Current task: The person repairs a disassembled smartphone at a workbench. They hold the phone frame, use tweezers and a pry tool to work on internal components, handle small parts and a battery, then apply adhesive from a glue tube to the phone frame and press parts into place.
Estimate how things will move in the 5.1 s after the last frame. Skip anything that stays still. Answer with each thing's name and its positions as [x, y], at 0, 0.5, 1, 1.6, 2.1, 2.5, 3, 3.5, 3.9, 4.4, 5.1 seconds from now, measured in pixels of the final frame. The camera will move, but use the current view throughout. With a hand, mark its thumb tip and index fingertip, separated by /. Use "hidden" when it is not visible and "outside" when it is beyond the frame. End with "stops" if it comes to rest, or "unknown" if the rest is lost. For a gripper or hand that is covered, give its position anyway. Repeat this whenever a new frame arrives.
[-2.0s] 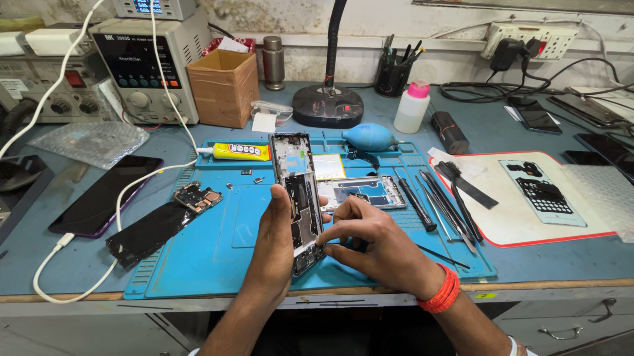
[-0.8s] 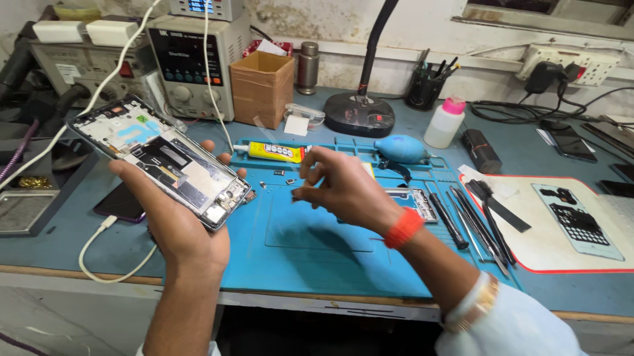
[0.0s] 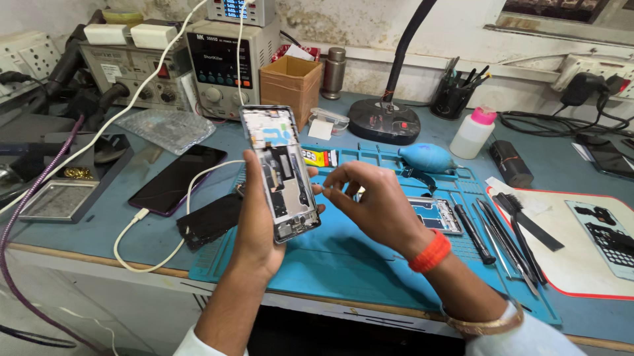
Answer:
phone frame with black centre and green sticker: [280, 172] [309, 184] [314, 187] [343, 195] [359, 197] [320, 189] [321, 191] [311, 189] [316, 184] [323, 183] [304, 190]
small board with blue antenna cable: hidden hidden hidden hidden hidden [369, 200] [373, 200] [382, 209] hidden hidden hidden
left hand: [243, 156]/[301, 156] [282, 170]/[324, 176] [289, 175]/[330, 181] [324, 187]/[359, 205] [342, 200]/[371, 192] [293, 176]/[339, 190] [293, 176]/[338, 190] [282, 172]/[329, 180] [295, 183]/[331, 180] [301, 188]/[338, 185] [268, 177]/[319, 170]
right hand: [325, 194]/[326, 186] [321, 243]/[325, 236] [330, 241]/[330, 236] [350, 215]/[356, 194] [357, 217]/[360, 221] [363, 212]/[361, 217] [370, 207]/[367, 211] [380, 201]/[392, 192] [327, 247]/[329, 229] [332, 246]/[335, 236] [333, 246]/[331, 235]

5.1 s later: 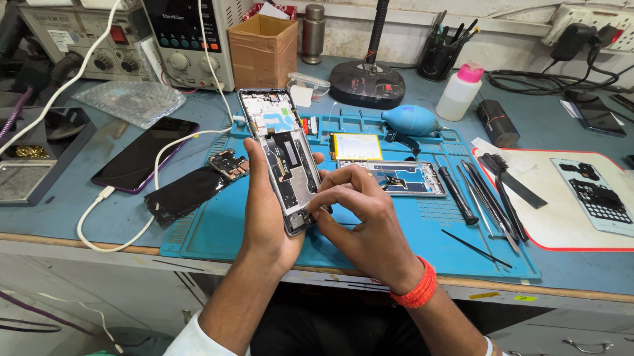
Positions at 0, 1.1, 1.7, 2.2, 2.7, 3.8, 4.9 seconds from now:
phone frame with black centre and green sticker: [282, 160] [281, 146] [283, 140] [297, 150] [295, 150] [294, 147] [266, 134]
left hand: [242, 147]/[298, 139] [255, 158]/[299, 141] [257, 154]/[302, 134] [265, 151]/[322, 151] [259, 146]/[325, 152] [263, 147]/[317, 147] [215, 147]/[311, 133]

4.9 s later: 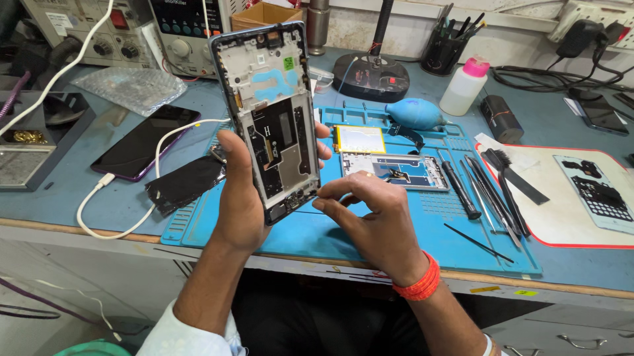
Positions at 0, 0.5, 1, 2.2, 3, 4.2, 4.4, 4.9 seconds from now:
phone frame with black centre and green sticker: [269, 124] [283, 121] [312, 125] [254, 109] [234, 110] [307, 157] [309, 162] [318, 165]
small board with blue antenna cable: [322, 199] [318, 202] [306, 206] [316, 193] [296, 111] hidden hidden hidden
small phone speaker module: hidden hidden hidden hidden hidden [311, 214] [313, 220] [320, 223]
left hand: [218, 135]/[314, 123] [252, 146]/[309, 127] [287, 155]/[317, 110] [228, 125]/[270, 102] [190, 110]/[274, 107] [260, 134]/[325, 132] [265, 138]/[329, 135] [274, 138]/[340, 140]
right hand: [319, 204]/[322, 192] [322, 208]/[326, 199] [311, 220]/[306, 197] [318, 203]/[323, 194] [303, 122]/[299, 105] [489, 196]/[504, 190] [476, 194]/[486, 191] [479, 192]/[490, 195]

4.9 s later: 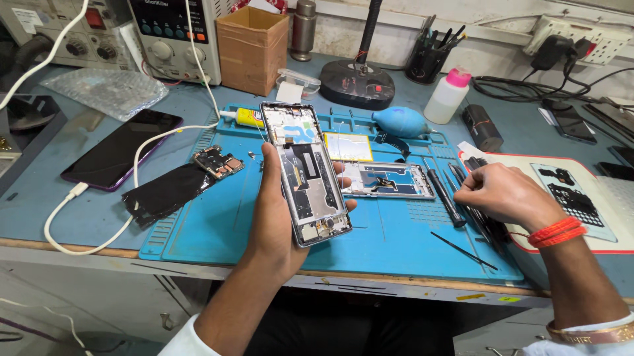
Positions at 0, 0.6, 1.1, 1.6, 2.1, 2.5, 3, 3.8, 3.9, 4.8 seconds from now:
phone frame with black centre and green sticker: [306, 173] [311, 180] [304, 182] [299, 180] [299, 181] [297, 184] [284, 185] [273, 189] stops
silver tweezers: [465, 198] [519, 142] [425, 233] [404, 246] [393, 268] [389, 281] [389, 282] [384, 288] [385, 288] [389, 278]
left hand: [261, 146]/[327, 148] [263, 154]/[329, 151] [250, 160]/[319, 152] [241, 162]/[318, 147] [242, 165]/[316, 149] [239, 172]/[307, 148] [232, 182]/[291, 149] [222, 194]/[283, 154] [222, 195]/[280, 154] [217, 197]/[273, 154]
right hand: [462, 198]/[472, 201] [516, 157]/[511, 138] [423, 232]/[438, 218] [389, 242]/[409, 235] [372, 260]/[387, 254] [363, 270]/[378, 260] [364, 268]/[378, 260] [358, 270]/[374, 264] [357, 269]/[373, 264] [365, 267]/[377, 259]

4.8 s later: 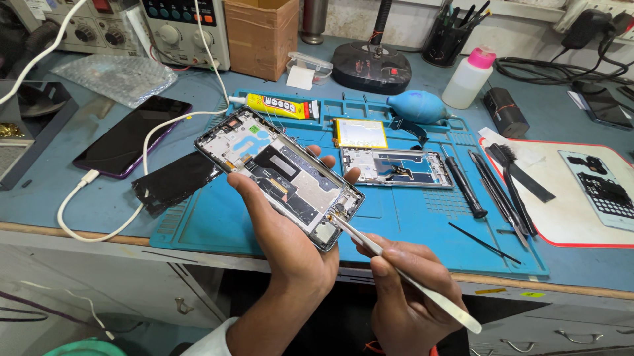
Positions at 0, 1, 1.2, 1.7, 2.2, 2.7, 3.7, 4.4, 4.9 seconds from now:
phone frame with black centre and green sticker: [279, 178] [302, 173] [301, 172] [306, 176] [279, 160] [284, 153] [282, 152] [236, 134] [171, 123]
silver tweezers: [406, 273] [431, 276] [432, 277] [426, 265] [445, 252] [380, 248] [415, 241] [408, 226] [314, 122]
small phone speaker module: [323, 233] [326, 238] [328, 241] [328, 243] [320, 231] [329, 234] [339, 237] [383, 196] [310, 152]
left hand: [227, 185]/[284, 141] [235, 169]/[312, 132] [235, 169]/[318, 133] [237, 169]/[318, 130] [224, 165]/[295, 125] [263, 210]/[318, 133] [270, 225]/[307, 131] [210, 194]/[270, 108] [121, 149]/[185, 87]
right hand: [378, 258]/[390, 250] [408, 264]/[415, 258] [404, 260]/[413, 255] [409, 258]/[414, 245] [448, 246]/[426, 237] [328, 255]/[335, 219] [343, 243]/[354, 237] [395, 190]/[376, 205] [311, 152]/[315, 145]

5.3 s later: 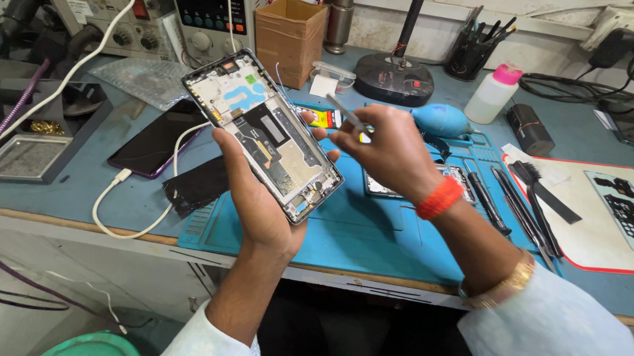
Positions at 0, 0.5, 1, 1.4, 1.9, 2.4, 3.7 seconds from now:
phone frame with black centre and green sticker: [263, 136] [290, 143] [332, 162] [359, 181] [359, 186] [302, 172] [261, 233]
silver tweezers: [352, 119] [436, 192] [437, 206] [441, 206] [438, 208] [436, 225] hidden
left hand: [211, 138]/[279, 101] [232, 135]/[306, 106] [282, 135]/[350, 123] [320, 147]/[388, 157] [323, 147]/[394, 163] [296, 163]/[300, 123] [265, 260]/[254, 209]
right hand: [333, 138]/[345, 135] [421, 164]/[403, 183] [415, 200]/[401, 212] [416, 201]/[401, 215] [413, 202]/[400, 216] [444, 194]/[422, 219] [428, 217]/[427, 208]

